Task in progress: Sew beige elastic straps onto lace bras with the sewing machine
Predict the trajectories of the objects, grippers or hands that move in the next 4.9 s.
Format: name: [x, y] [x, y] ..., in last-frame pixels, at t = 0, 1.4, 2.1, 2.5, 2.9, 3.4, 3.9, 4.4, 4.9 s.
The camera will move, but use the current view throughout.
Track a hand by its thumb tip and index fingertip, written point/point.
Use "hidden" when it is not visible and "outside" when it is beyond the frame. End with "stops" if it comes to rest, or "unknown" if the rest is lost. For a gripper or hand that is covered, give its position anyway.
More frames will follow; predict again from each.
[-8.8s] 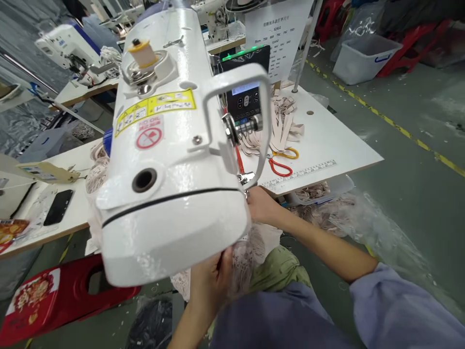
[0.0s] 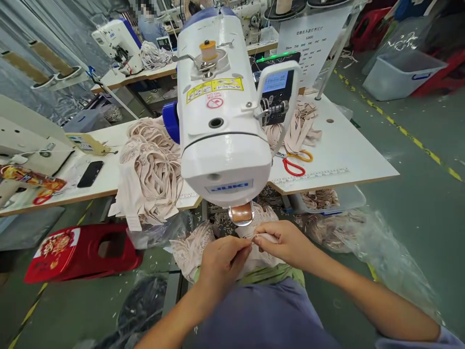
beige lace bra: [260, 252] [252, 235] [246, 232] [258, 233] [262, 228] [266, 229] [262, 227] [259, 227] [228, 275]
beige elastic strap: [263, 238] [243, 220] [249, 214] hidden hidden hidden hidden hidden [220, 236]
left hand: [247, 244]/[251, 246] [227, 222]/[239, 216] [226, 217]/[239, 214] [235, 224]/[244, 214] [235, 221]/[243, 210] [235, 219]/[242, 212] [232, 220]/[239, 210] [225, 218]/[226, 218] [214, 241]/[220, 255]
right hand: [255, 238]/[258, 249] [248, 210]/[257, 218] [250, 218]/[250, 204] [257, 210]/[245, 201] [253, 202]/[239, 197] [252, 201]/[237, 197] [252, 201]/[240, 192] [255, 205]/[251, 197] [223, 251]/[219, 247]

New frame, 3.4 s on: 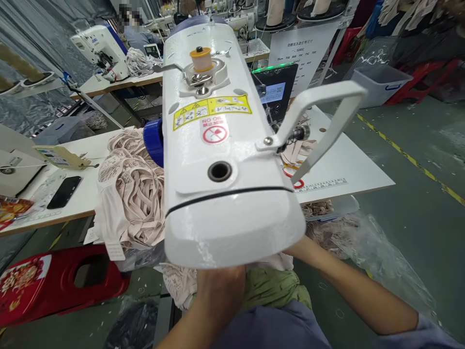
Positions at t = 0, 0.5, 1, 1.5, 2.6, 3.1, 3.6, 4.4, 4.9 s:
red and yellow scissors: [296, 180] [296, 180] [296, 180] hidden hidden [291, 170] [298, 204] [274, 282] [266, 284]
beige lace bra: [272, 263] [268, 259] [263, 258] [232, 330] [249, 300] [268, 290] [282, 283] [251, 303] [248, 303]
beige elastic strap: hidden hidden hidden [219, 275] [236, 268] hidden hidden [236, 268] [231, 268]
left hand: [236, 251]/[243, 240] [232, 251]/[239, 237] [224, 250]/[225, 247] [212, 285]/[220, 299] [231, 263]/[236, 269] [241, 268]/[236, 282] [269, 244]/[265, 245] [237, 268]/[239, 276] [233, 262]/[234, 272]
right hand: [254, 226]/[237, 222] [254, 227]/[239, 217] [257, 230]/[252, 219] [224, 298]/[218, 285] [237, 262]/[234, 260] [293, 187]/[282, 186] [319, 222]/[316, 210] [278, 290]/[264, 276] [269, 294]/[255, 273]

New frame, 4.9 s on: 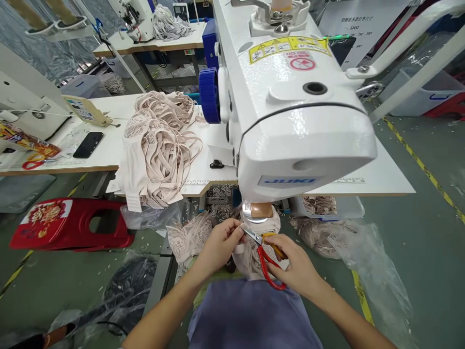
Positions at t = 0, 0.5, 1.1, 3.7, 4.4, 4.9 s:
red and yellow scissors: [267, 254] [298, 247] hidden hidden hidden [313, 169]
beige lace bra: [254, 260] [262, 254] [261, 256] [275, 220] [274, 223] [283, 262]
beige elastic strap: [242, 231] [235, 218] [252, 230] hidden hidden hidden
left hand: [246, 226]/[244, 235] [234, 226]/[236, 227] [259, 246]/[254, 253] [254, 213]/[257, 215] [260, 231]/[262, 231] [227, 225]/[226, 221]
right hand: [271, 260]/[261, 241] [295, 241]/[287, 228] [263, 289]/[251, 246] [274, 189]/[266, 189] [279, 211]/[276, 216] [290, 244]/[304, 257]

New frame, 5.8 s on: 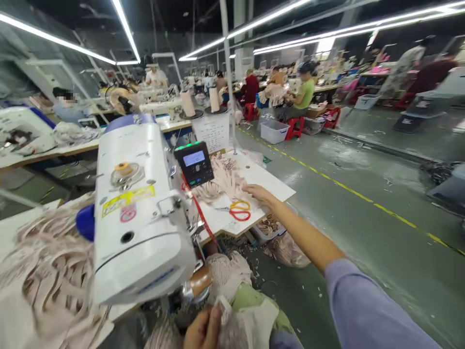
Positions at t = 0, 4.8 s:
beige lace bra: [247, 325] [221, 290]
left hand: [221, 301]/[223, 318] [213, 295]/[204, 276]

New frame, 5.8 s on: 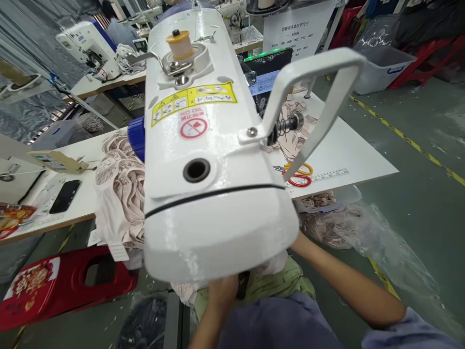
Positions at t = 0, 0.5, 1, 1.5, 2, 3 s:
beige lace bra: [270, 269] [254, 260] [257, 256] [276, 303] [245, 281] [261, 269]
beige elastic strap: hidden hidden hidden [249, 316] [151, 267] hidden
left hand: [233, 251]/[228, 234] [240, 246]/[228, 238] [233, 247]/[224, 242] [263, 295]/[261, 310] [95, 262]/[89, 269] unknown
right hand: [257, 207]/[253, 202] [261, 245]/[251, 228] [271, 253]/[260, 231] [269, 339]/[284, 348] [280, 267]/[282, 271] [259, 257]/[258, 256]

